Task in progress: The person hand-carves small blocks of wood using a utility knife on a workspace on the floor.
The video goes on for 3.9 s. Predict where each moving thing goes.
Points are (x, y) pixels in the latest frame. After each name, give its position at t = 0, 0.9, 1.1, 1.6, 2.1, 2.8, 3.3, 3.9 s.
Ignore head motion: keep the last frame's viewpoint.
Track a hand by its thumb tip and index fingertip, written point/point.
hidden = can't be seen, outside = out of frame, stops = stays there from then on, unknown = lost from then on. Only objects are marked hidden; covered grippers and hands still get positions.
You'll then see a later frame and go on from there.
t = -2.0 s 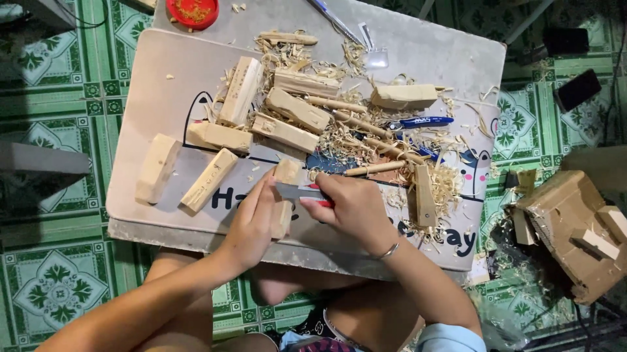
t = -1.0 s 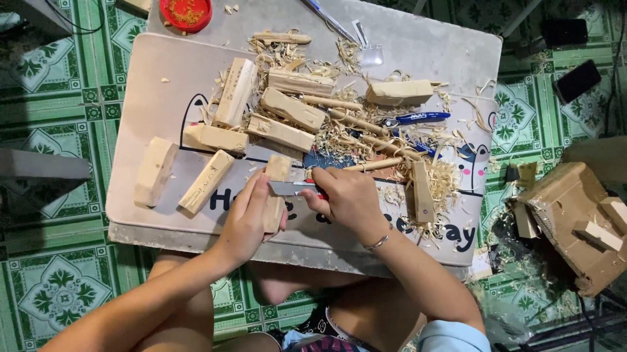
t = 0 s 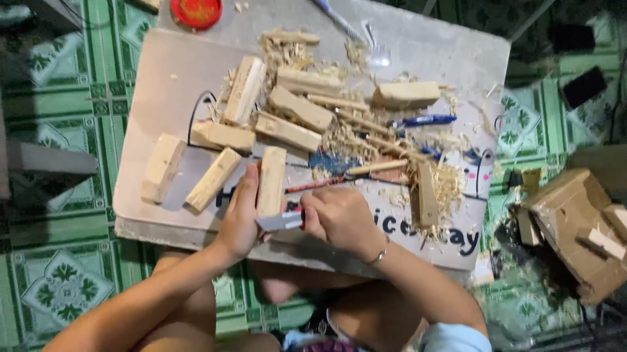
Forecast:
pale wooden block: (270, 186) (277, 189) (274, 185) (299, 215) (277, 189) (276, 194) (278, 193) (306, 230)
red utility knife: (299, 219) (332, 179) (309, 203) (336, 167) (310, 204) (319, 191) (312, 197) (360, 156)
left hand: (250, 171)/(286, 174) (256, 171)/(290, 164) (253, 170)/(285, 162) (280, 193)/(310, 186) (255, 172)/(287, 160) (258, 172)/(291, 163) (261, 174)/(295, 171) (292, 210)/(317, 200)
right hand: (308, 210)/(307, 208) (339, 179)/(336, 180) (318, 196)/(313, 195) (347, 163)/(345, 168) (318, 197)/(319, 198) (327, 186)/(324, 194) (324, 191)/(320, 188) (373, 149)/(363, 165)

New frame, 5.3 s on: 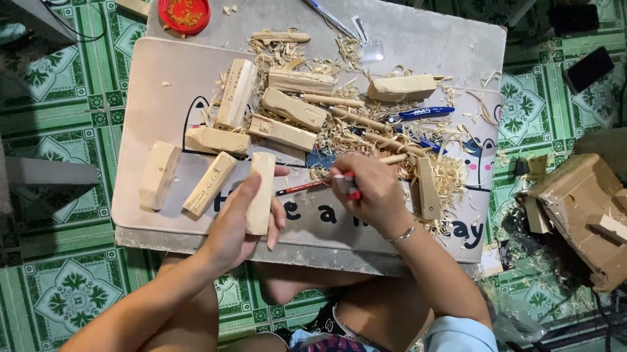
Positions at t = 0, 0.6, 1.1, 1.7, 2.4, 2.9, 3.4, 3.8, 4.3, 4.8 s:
pale wooden block: (260, 194) (259, 194) (266, 193) (273, 197) (273, 200) (275, 200) (262, 192) (255, 191) (264, 195) (263, 194)
red utility knife: (351, 186) (293, 227) (293, 225) (295, 225) (298, 223) (299, 218) (293, 212) stops
left hand: (252, 176)/(287, 174) (235, 172)/(282, 174) (241, 173)/(289, 175) (250, 174)/(299, 176) (250, 166)/(297, 207) (253, 165)/(298, 209) (236, 163)/(290, 192) (223, 177)/(278, 203) (244, 168)/(280, 217) (240, 183)/(279, 220)
right hand: (331, 175)/(332, 172) (283, 242)/(299, 219) (279, 237)/(299, 215) (282, 238)/(308, 215) (283, 236)/(308, 214) (285, 232)/(311, 211) (290, 224)/(298, 193) (284, 232)/(311, 206) (288, 227)/(317, 198) (286, 230)/(313, 201)

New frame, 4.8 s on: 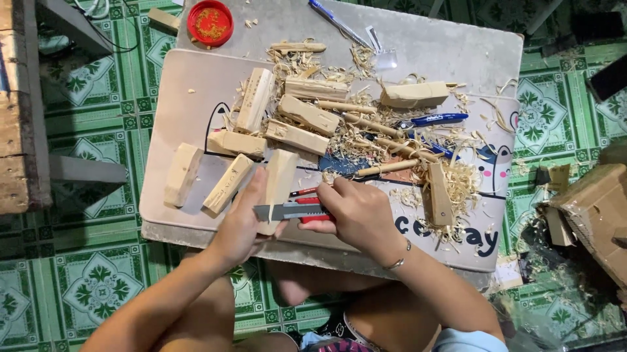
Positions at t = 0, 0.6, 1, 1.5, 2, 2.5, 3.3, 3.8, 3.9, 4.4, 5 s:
pale wooden block: (277, 191) (279, 195) (276, 192) (274, 185) (277, 187) (274, 182) (292, 180) (292, 162) (279, 154) (287, 150) (279, 158)
red utility knife: (304, 210) (304, 209) (303, 208) (305, 199) (306, 196) (308, 201) (333, 167) (343, 171) (350, 159) (359, 132) (320, 157)
left hand: (256, 179)/(291, 216) (262, 174)/(294, 215) (256, 173)/(292, 204) (253, 168)/(290, 214) (259, 164)/(288, 223) (254, 161)/(290, 196) (283, 153)/(303, 176) (282, 144)/(307, 151) (262, 139)/(291, 143) (292, 156)/(273, 137) (267, 132)/(285, 168)
right hand: (298, 226)/(325, 199) (299, 225)/(328, 199) (298, 224)/(327, 198) (298, 216)/(325, 193) (300, 212)/(327, 191) (305, 203)/(316, 219) (303, 185)/(308, 167) (320, 166)/(321, 166) (324, 156)/(321, 158) (339, 143)/(355, 108) (306, 174)/(315, 146)

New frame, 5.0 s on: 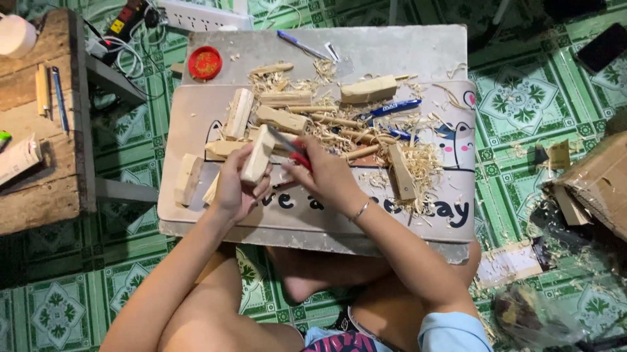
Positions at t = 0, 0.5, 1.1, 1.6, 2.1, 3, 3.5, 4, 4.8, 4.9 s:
pale wooden block: (259, 155) (251, 149) (250, 156) (256, 155) (257, 162) (265, 166) (262, 165) (258, 165) (262, 164) (263, 165)
red utility knife: (297, 154) (283, 173) (278, 184) (284, 181) (286, 178) (294, 172) (284, 186) (285, 186) (283, 192) (283, 192)
left hand: (246, 135)/(266, 163) (236, 140)/(265, 141) (228, 145)/(265, 170) (238, 148)/(271, 167) (236, 154)/(268, 160) (248, 155)/(277, 153) (244, 161)/(272, 173) (240, 163)/(272, 172) (244, 160)/(269, 184) (246, 159)/(270, 183)
right hand: (284, 168)/(293, 145) (277, 185)/(282, 164) (273, 195)/(288, 182) (274, 194)/(297, 183) (277, 192)/(295, 180) (286, 183)/(302, 176) (275, 195)/(297, 185) (280, 196)/(297, 187) (276, 202)/(296, 186) (276, 202)/(296, 185)

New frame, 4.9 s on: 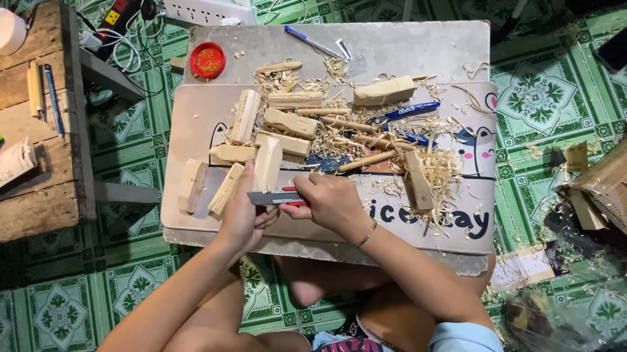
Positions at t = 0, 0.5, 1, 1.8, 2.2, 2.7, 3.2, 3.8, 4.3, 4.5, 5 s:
pale wooden block: (267, 169) (266, 167) (264, 170) (266, 175) (279, 188) (267, 173) (269, 180) (291, 200) (273, 177) (275, 178) (285, 183)
red utility knife: (288, 198) (289, 194) (299, 192) (293, 196) (336, 145) (293, 201) (305, 187) (327, 153) (302, 189) (298, 197) (338, 153)
left hand: (249, 164)/(275, 189) (249, 158)/(275, 186) (245, 163)/(275, 187) (245, 168)/(278, 168) (256, 178)/(289, 181) (247, 166)/(276, 201) (249, 171)/(276, 214) (271, 184)/(305, 196) (255, 172)/(286, 183) (258, 170)/(283, 197) (266, 168)/(295, 198)
right hand: (281, 208)/(302, 190) (282, 206)/(297, 195) (291, 203)/(307, 206) (282, 206)/(305, 192) (321, 155)/(336, 157) (287, 213)/(303, 196) (296, 200)/(308, 187) (317, 163)/(336, 157) (294, 199)/(314, 193) (288, 207)/(313, 198) (324, 161)/(334, 161)

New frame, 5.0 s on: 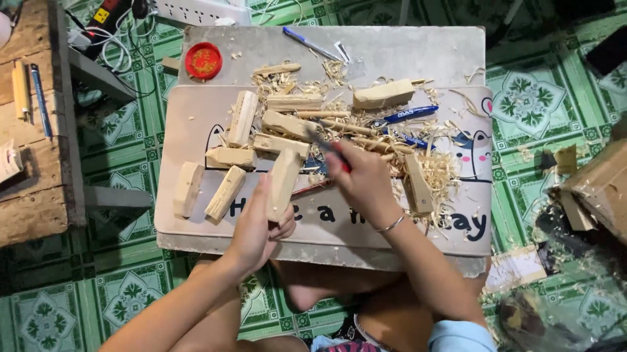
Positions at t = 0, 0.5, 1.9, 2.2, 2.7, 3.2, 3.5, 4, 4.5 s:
pale wooden block: (282, 185) (279, 185) (278, 179) (290, 204) (263, 186) (266, 186) (265, 189) (263, 190) (273, 206)
red utility knife: (334, 153) (306, 177) (323, 158) (324, 162) (294, 189) (295, 179) (308, 164) (291, 194) (336, 143)
left hand: (262, 170)/(292, 201) (263, 172)/(282, 208) (287, 188)/(268, 168) (292, 199)/(302, 184) (242, 167)/(281, 181) (247, 166)/(280, 197) (249, 170)/(281, 172) (245, 174)/(273, 169) (253, 184)/(287, 187)
right hand: (320, 161)/(330, 161) (298, 189)/(320, 182) (294, 184)/(297, 166) (300, 191)/(296, 161) (288, 203)/(300, 185) (290, 186)/(303, 171) (300, 182)/(311, 170) (284, 207)/(302, 190) (322, 157)/(337, 154)

